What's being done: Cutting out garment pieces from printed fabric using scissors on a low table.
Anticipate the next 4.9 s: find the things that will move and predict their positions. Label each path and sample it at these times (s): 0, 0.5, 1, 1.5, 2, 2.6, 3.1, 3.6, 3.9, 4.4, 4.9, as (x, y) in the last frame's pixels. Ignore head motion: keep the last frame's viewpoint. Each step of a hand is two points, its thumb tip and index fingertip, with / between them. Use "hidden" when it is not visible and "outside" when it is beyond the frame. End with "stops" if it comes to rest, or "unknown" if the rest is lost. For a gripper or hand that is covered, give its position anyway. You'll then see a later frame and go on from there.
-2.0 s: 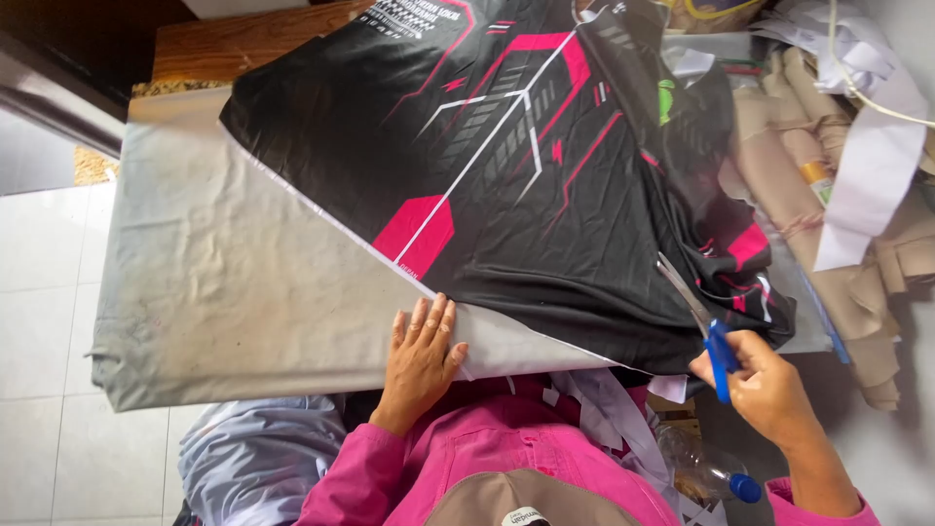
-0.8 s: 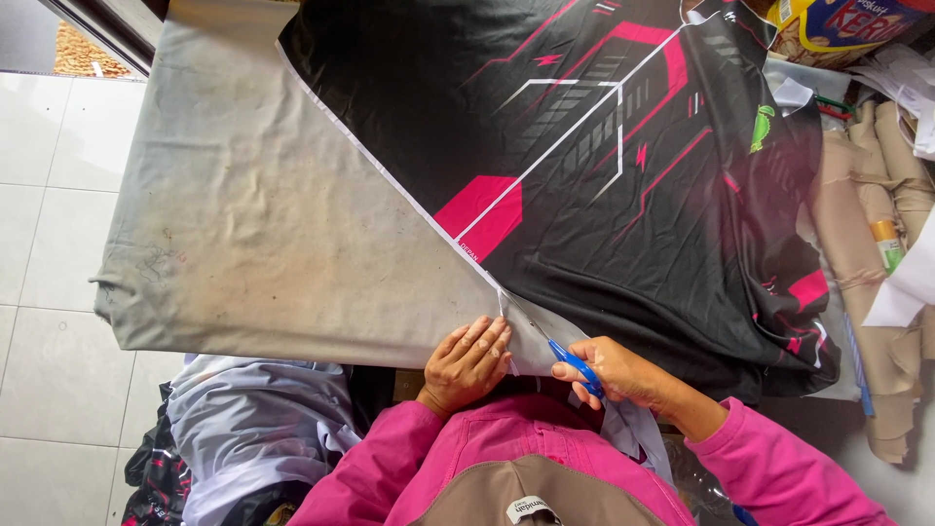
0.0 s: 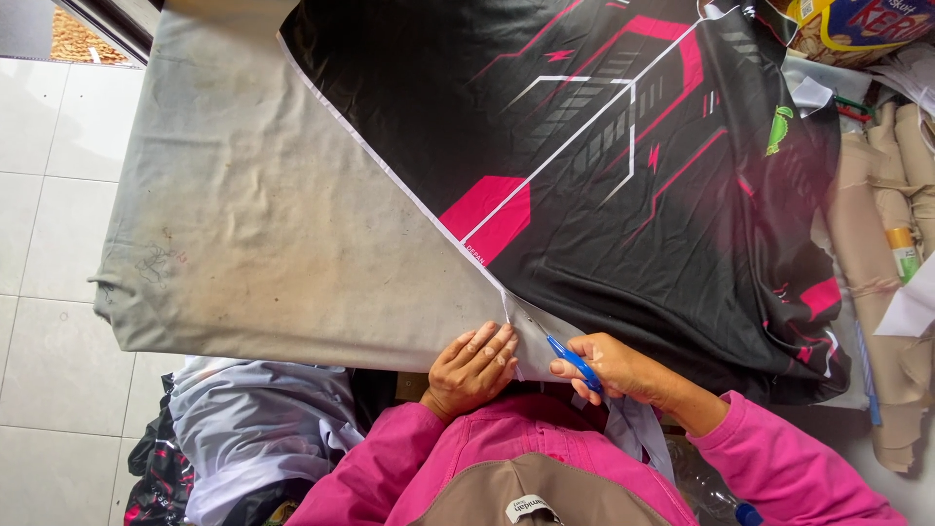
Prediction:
blue-handled scissors: (549, 339) (539, 329) (535, 326) (527, 316) (519, 306) (510, 296) (505, 290) (493, 279) (493, 279) (484, 272) (480, 269)
right hand: (549, 366)/(569, 377) (537, 352)/(555, 365) (533, 354)/(556, 364) (522, 338)/(540, 352) (514, 329)/(533, 343) (506, 315)/(523, 331) (501, 315)/(521, 328) (489, 299)/(508, 317) (489, 304)/(510, 318) (477, 289)/(496, 308) (473, 289)/(495, 305)

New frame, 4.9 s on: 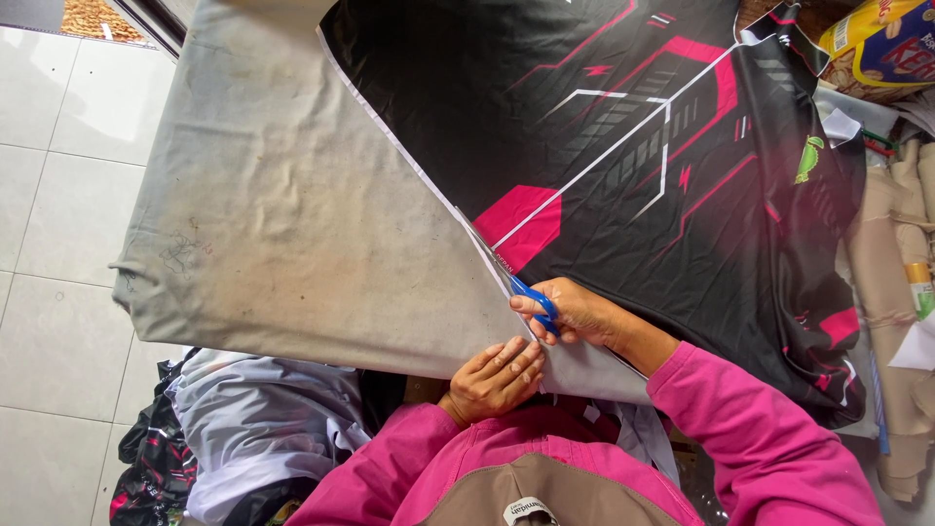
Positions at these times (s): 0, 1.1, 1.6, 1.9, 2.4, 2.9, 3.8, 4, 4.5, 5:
blue-handled scissors: (514, 279) (505, 270) (727, 293) (787, 315) (843, 352) (909, 391) (747, 152) (873, 211) (729, 360) (694, 432)
black and pink printed fabric: (634, 183) (638, 185) (650, 197) (646, 197) (671, 213) (676, 216) (709, 210) (748, 229) (775, 241) (763, 235)
left hand: (540, 375)/(543, 362) (542, 377)/(545, 363) (549, 359)/(548, 349) (541, 369)/(544, 372) (572, 447)/(575, 452) (524, 352)/(533, 340) (476, 174)/(493, 146) (551, 169)/(579, 138) (557, 123)/(580, 99) (560, 112)/(589, 90)
right hand: (508, 298)/(526, 316) (498, 292)/(520, 304) (705, 343)/(746, 328) (768, 345)/(794, 348) (847, 383)/(867, 375) (878, 396)/(909, 398) (763, 183)/(782, 175) (864, 235)/(884, 238) (752, 385)/(761, 372) (714, 459)/(713, 449)

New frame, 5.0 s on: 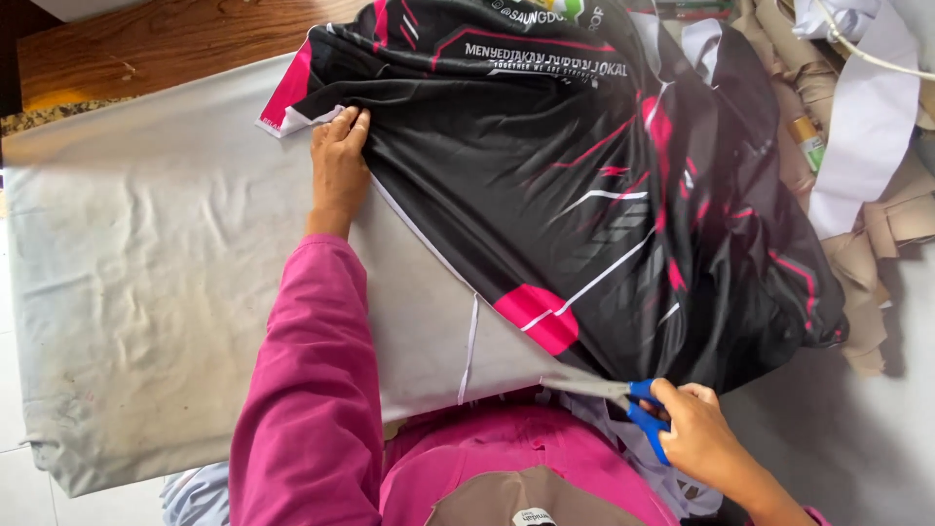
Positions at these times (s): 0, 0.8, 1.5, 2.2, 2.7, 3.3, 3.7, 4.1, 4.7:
blue-handled scissors: (618, 392) (591, 359) (626, 367) (636, 372) (618, 379) (547, 439) (511, 418) (503, 401) (505, 396)
black and pink printed fabric: (592, 175) (581, 203) (575, 219) (580, 230) (579, 230) (578, 234) (568, 230) (557, 227) (554, 228)
left hand: (351, 138)/(364, 107) (456, 386)/(451, 386) (429, 428)/(425, 424) (555, 388)/(559, 383) (557, 426)/(555, 431) (452, 373)/(443, 380) (453, 384)/(443, 389) (453, 391)/(446, 393) (454, 394)/(447, 396)
right hand: (644, 413)/(641, 402) (571, 376)/(598, 380) (594, 411)/(601, 399) (596, 420)/(607, 417) (597, 424)/(602, 412) (550, 484)/(562, 490) (508, 453)/(523, 464) (495, 431)/(514, 448) (496, 425)/(518, 439)

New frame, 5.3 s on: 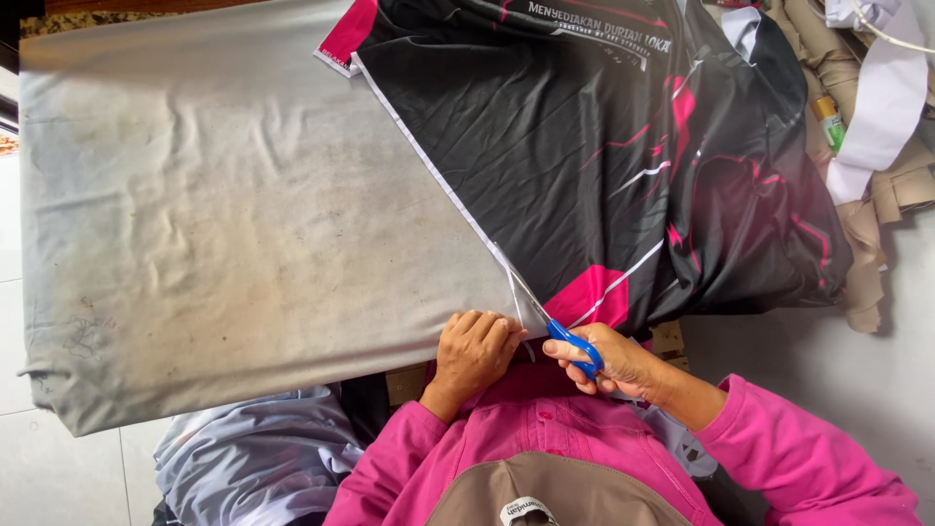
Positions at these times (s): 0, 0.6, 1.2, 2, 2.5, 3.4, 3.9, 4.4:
blue-handled scissors: (548, 319) (542, 311) (538, 305) (526, 289) (519, 280) (507, 263) (500, 253) (496, 247)
right hand: (543, 344)/(561, 362) (538, 331)/(553, 352) (534, 326)/(550, 347) (520, 309)/(537, 330) (513, 298)/(530, 321) (501, 282)/(520, 305) (492, 270)/(512, 293) (487, 264)/(508, 285)

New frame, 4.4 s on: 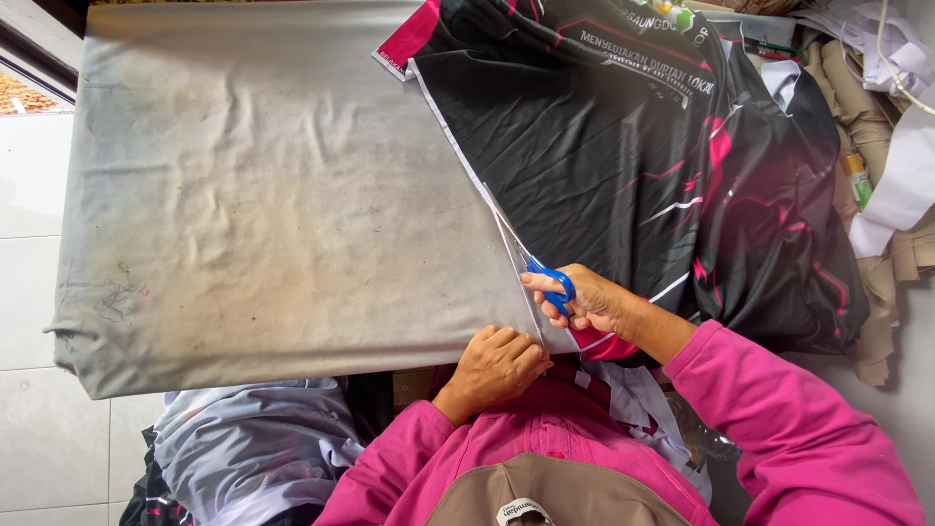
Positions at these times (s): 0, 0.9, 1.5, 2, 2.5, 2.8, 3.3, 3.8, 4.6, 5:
blue-handled scissors: (530, 260) (519, 246) (512, 233) (508, 222) (571, 269) (638, 268) (775, 288) (637, 328) (569, 298) (565, 297)
black and pink printed fabric: (663, 186) (661, 184) (660, 184) (660, 184) (672, 181) (673, 188) (681, 199) (698, 203) (669, 180) (669, 182)
left hand: (546, 359)/(533, 361) (546, 359)/(533, 361) (546, 362)/(534, 362) (547, 360)/(533, 362) (554, 362)/(540, 355) (552, 326)/(546, 323) (576, 409)/(572, 408) (558, 319)/(556, 287) (551, 327)/(546, 303) (550, 327)/(546, 304)
right hand: (520, 275)/(537, 299) (507, 262)/(526, 281) (501, 248)/(519, 270) (495, 238)/(515, 261) (566, 300)/(573, 304) (665, 289)/(670, 282) (755, 330)/(772, 319) (642, 368)/(642, 370) (563, 326)/(585, 337) (560, 323)/(579, 335)

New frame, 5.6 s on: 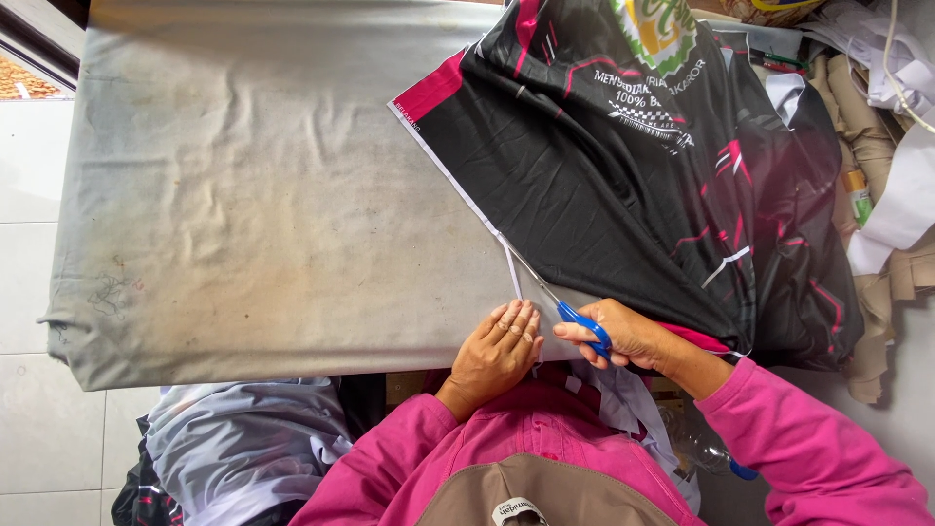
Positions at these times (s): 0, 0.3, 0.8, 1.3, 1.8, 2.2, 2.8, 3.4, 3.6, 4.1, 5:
blue-handled scissors: (560, 304) (552, 292) (548, 286) (543, 279) (533, 268) (531, 267) (523, 257) (517, 247) (516, 246) (509, 240) (495, 224)
left hand: (545, 337)/(542, 314) (544, 339)/(542, 317) (544, 342)/(543, 320) (544, 344)/(542, 323) (542, 347)/(541, 330) (541, 348)/(541, 331) (541, 350)/(541, 332) stops
right hand: (552, 334)/(574, 344) (545, 315)/(563, 330) (543, 309)/(560, 323) (534, 303)/(555, 316) (525, 288)/(543, 306) (524, 289)/(543, 304) (517, 277)/(537, 294) (507, 268)/(530, 285) (508, 269)/(530, 284) (501, 263)/(523, 277) (485, 241)/(508, 261)

